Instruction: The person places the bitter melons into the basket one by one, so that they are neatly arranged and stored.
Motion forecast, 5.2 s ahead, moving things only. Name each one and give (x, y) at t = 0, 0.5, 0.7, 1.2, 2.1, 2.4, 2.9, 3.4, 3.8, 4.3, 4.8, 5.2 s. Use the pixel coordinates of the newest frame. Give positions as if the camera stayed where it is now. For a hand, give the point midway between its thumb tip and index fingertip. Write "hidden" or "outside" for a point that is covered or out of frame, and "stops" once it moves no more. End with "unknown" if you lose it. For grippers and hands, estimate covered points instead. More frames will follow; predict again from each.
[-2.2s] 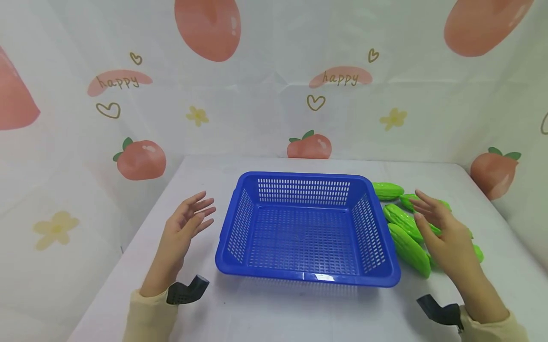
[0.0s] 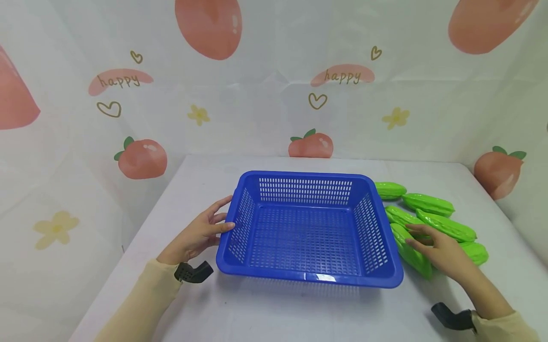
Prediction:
green bitter melon: (412, 251) (412, 250) (412, 252) (411, 252) (415, 246) (423, 227) (404, 186) (348, 175) (314, 184) (288, 211) (275, 221) (267, 221)
right hand: (405, 234) (405, 239) (403, 243) (403, 243) (411, 237) (421, 214) (411, 170) (352, 156) (313, 168) (285, 196) (272, 207) (264, 208)

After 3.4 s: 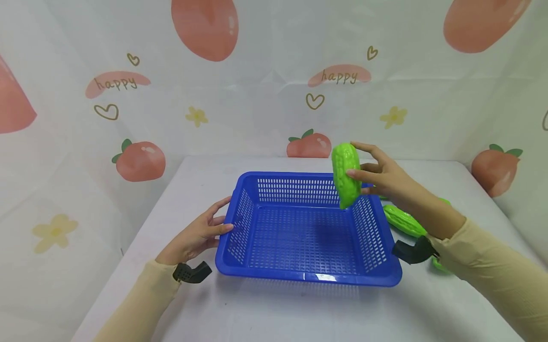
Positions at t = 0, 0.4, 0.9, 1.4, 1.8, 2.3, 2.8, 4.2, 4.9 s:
green bitter melon: (346, 175) (312, 184) (287, 212) (274, 222) (266, 222) (261, 219) stops
right hand: (350, 156) (311, 168) (284, 197) (271, 208) (263, 208) (259, 206) stops

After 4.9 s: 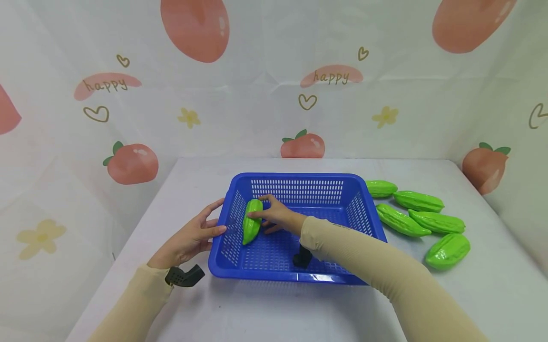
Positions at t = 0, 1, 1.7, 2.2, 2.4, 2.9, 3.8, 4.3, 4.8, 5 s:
right hand: (251, 208) (252, 208) (261, 211) (275, 195) (295, 177) (385, 144) (485, 217) (485, 243) unknown

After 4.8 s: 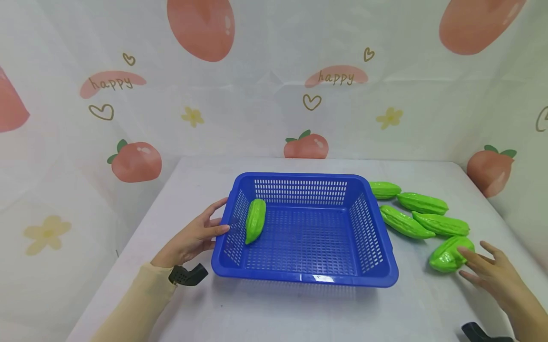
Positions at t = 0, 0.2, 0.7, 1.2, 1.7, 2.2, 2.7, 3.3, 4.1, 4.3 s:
green bitter melon: (451, 254) (451, 254) (451, 254) (452, 254) (452, 255) (460, 232) (432, 188) (355, 168) (298, 185) (291, 192)

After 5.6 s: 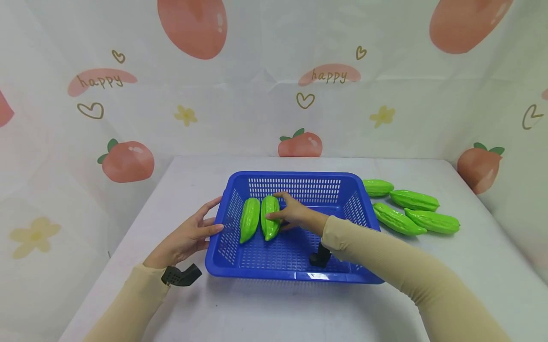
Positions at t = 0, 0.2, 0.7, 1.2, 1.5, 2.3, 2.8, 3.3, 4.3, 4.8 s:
right hand: (267, 207) (267, 207) (267, 207) (266, 207) (266, 207) (266, 207) (267, 206) (275, 198) (374, 142) (443, 152)

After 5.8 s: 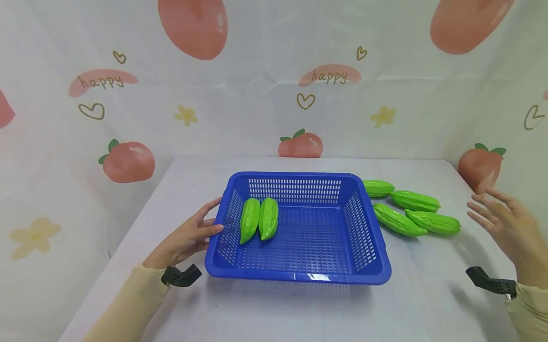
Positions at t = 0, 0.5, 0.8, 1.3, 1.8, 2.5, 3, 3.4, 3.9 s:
green bitter melon: (433, 222) (433, 222) (433, 222) (433, 222) (433, 222) (434, 222) (437, 219) (444, 215) (452, 197)
right hand: (489, 197) (467, 212) (462, 218) (448, 219) (441, 220) (440, 222) (449, 217) (457, 207) (474, 193)

